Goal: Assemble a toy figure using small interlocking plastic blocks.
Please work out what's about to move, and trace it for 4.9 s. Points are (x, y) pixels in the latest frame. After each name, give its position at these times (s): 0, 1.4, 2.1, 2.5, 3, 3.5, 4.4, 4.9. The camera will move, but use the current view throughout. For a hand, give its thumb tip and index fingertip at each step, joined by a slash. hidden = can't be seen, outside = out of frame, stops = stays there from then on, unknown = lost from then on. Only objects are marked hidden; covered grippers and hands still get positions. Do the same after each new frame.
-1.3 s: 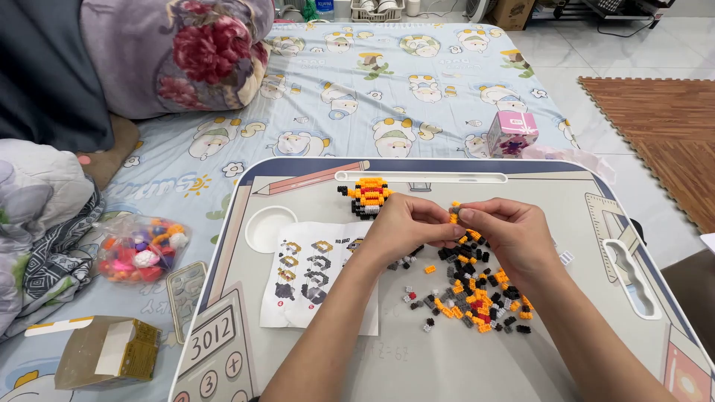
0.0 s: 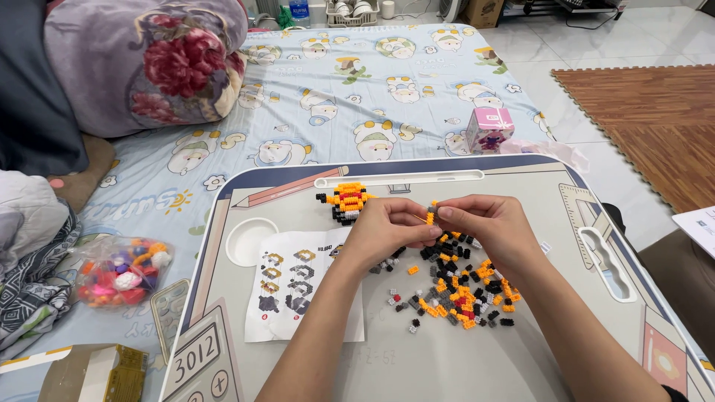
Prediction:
small orange and gray block assembly: (431, 213) (431, 216) (438, 220) (439, 233) (445, 238) (443, 240) (438, 234) (434, 227)
left hand: (437, 238)/(433, 222) (439, 237)/(435, 225) (445, 230)/(442, 218) (440, 230)/(438, 231) (439, 240)/(445, 238) (438, 251)/(438, 238) (443, 242)/(437, 240) (430, 228)/(428, 223)
right hand: (439, 215)/(437, 206) (438, 215)/(435, 208) (440, 216)/(436, 209) (471, 262)/(466, 264) (464, 271)/(458, 278) (452, 236)/(442, 234) (442, 241)/(443, 236) (442, 246)/(438, 236)

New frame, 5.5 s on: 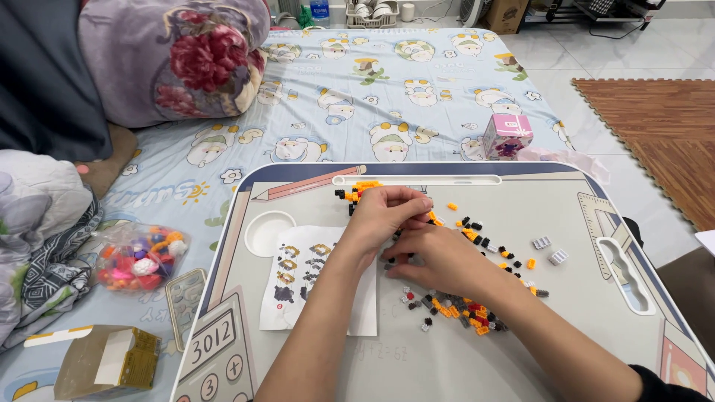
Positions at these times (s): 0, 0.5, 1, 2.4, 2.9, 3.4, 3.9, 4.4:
small orange and gray block assembly: (431, 216) (434, 218) (434, 213) (439, 212) (439, 213) (445, 212) stops
left hand: (431, 207)/(432, 205) (434, 205)/(434, 194) (440, 219)/(441, 203) (444, 221)/(440, 208) (445, 223)/(441, 207) stops
right hand: (390, 272)/(387, 261) (404, 270)/(394, 263) (462, 218)/(460, 200) (455, 214)/(451, 211) (454, 214)/(451, 210) (456, 216)/(453, 205) (456, 223)/(452, 207) (456, 223)/(453, 205)

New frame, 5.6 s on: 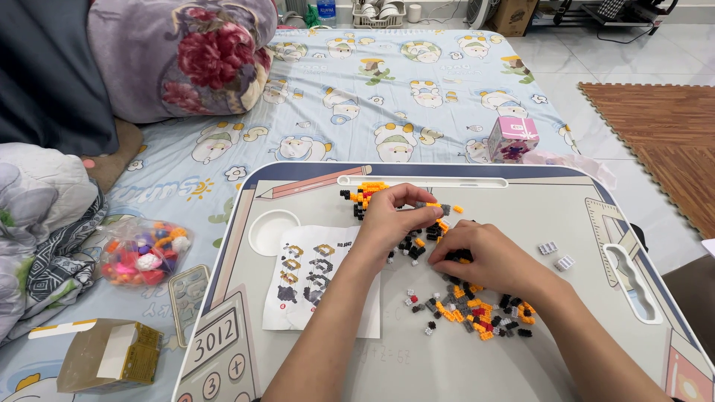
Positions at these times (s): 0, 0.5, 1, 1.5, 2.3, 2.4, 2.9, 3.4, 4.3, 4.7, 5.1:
small orange and gray block assembly: (437, 208) (433, 222) (444, 227) (447, 222) (448, 226) (447, 226) (446, 228) (448, 229) (449, 229) (445, 220) (442, 220)
small orange block: hidden (460, 238) (467, 207) (453, 212) (453, 214) (452, 218) (450, 223) (451, 226) hidden hidden hidden
left hand: (440, 213)/(436, 200) (452, 238)/(453, 222) (458, 247)/(454, 235) (461, 240)/(455, 236) (460, 248)/(455, 245) (461, 248)/(456, 245) (463, 250)/(453, 251) (463, 252)/(454, 252) (463, 252)/(456, 248) (457, 235)/(450, 232) (436, 218)/(435, 218)
right hand: (435, 271)/(434, 266) (468, 238)/(455, 234) (468, 210)/(462, 198) (457, 214)/(452, 201) (457, 217)/(452, 209) (456, 217)/(451, 211) (454, 221)/(447, 216) (454, 225)/(448, 220) (454, 227)/(449, 212) (462, 240)/(456, 226) (455, 236)/(454, 227)

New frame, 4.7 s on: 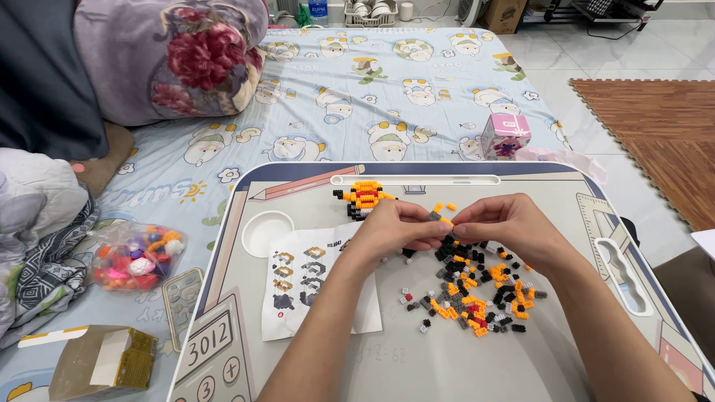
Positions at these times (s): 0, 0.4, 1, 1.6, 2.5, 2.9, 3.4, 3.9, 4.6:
small orange and gray block assembly: (439, 217) (436, 217) (438, 218) (436, 222) (448, 223) stops
left hand: (451, 231)/(444, 229) (430, 215)/(429, 215) (429, 220)/(430, 215) (433, 226)/(431, 216) (445, 227)/(442, 222) stops
right hand: (456, 236)/(451, 223) (450, 232)/(449, 224) (441, 242)/(446, 231) (451, 226)/(453, 219) (451, 211)/(448, 197) (455, 202)/(447, 193) (447, 209)/(441, 206) stops

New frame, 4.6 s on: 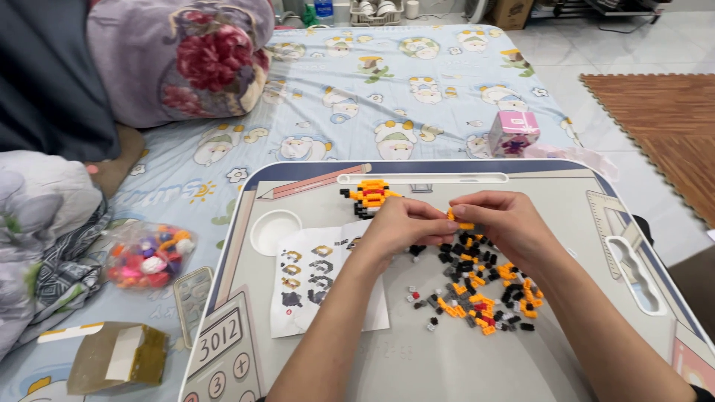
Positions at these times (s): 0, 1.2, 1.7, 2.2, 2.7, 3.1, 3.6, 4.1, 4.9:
small orange and gray block assembly: (459, 222) (449, 215) (449, 216) (449, 218) (432, 199) (431, 196) (427, 192) (436, 202) (453, 229)
left hand: (458, 230)/(453, 224) (444, 201)/(441, 199) (443, 201)/(439, 199) (441, 201)/(440, 200) (423, 186)/(422, 187) (418, 182)/(417, 184) (415, 177)/(410, 184) (426, 187)/(425, 190) (451, 236)/(452, 231)
right hand: (454, 211)/(448, 203) (444, 251)/(443, 239) (447, 249)/(444, 240) (450, 244)/(443, 234) (451, 235)/(444, 226) (430, 225)/(425, 220) (502, 269)/(495, 272) (479, 273)/(481, 271) (466, 225)/(458, 210)

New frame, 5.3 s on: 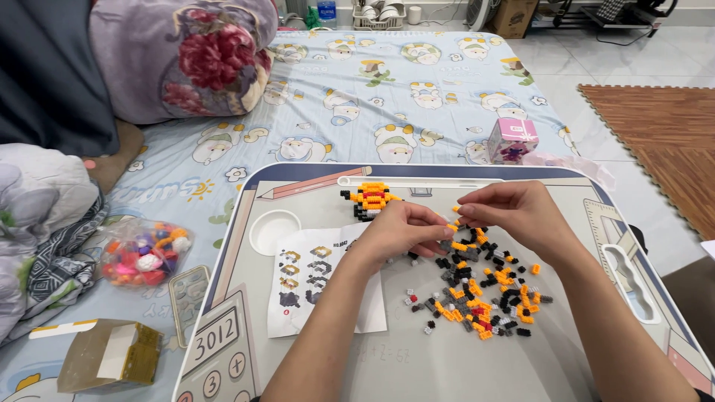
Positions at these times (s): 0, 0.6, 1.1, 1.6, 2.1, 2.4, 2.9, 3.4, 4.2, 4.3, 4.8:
left hand: (451, 237)/(451, 232) (450, 229)/(448, 227) (451, 231)/(449, 225) (450, 233)/(449, 229) (451, 234)/(450, 232) (450, 233)/(449, 231) (450, 233)/(449, 232) (450, 232)/(448, 232) (450, 227)/(450, 224) (449, 224)/(448, 222) (446, 223)/(446, 222)
right hand: (463, 212)/(459, 203) (466, 212)/(463, 205) (461, 210)/(456, 206) (460, 214)/(453, 214) (459, 215)/(451, 217) (459, 214)/(451, 216) (459, 215)/(451, 216) (459, 215)/(451, 215) (456, 217)/(452, 212) (458, 214)/(451, 208) (453, 224)/(451, 211)

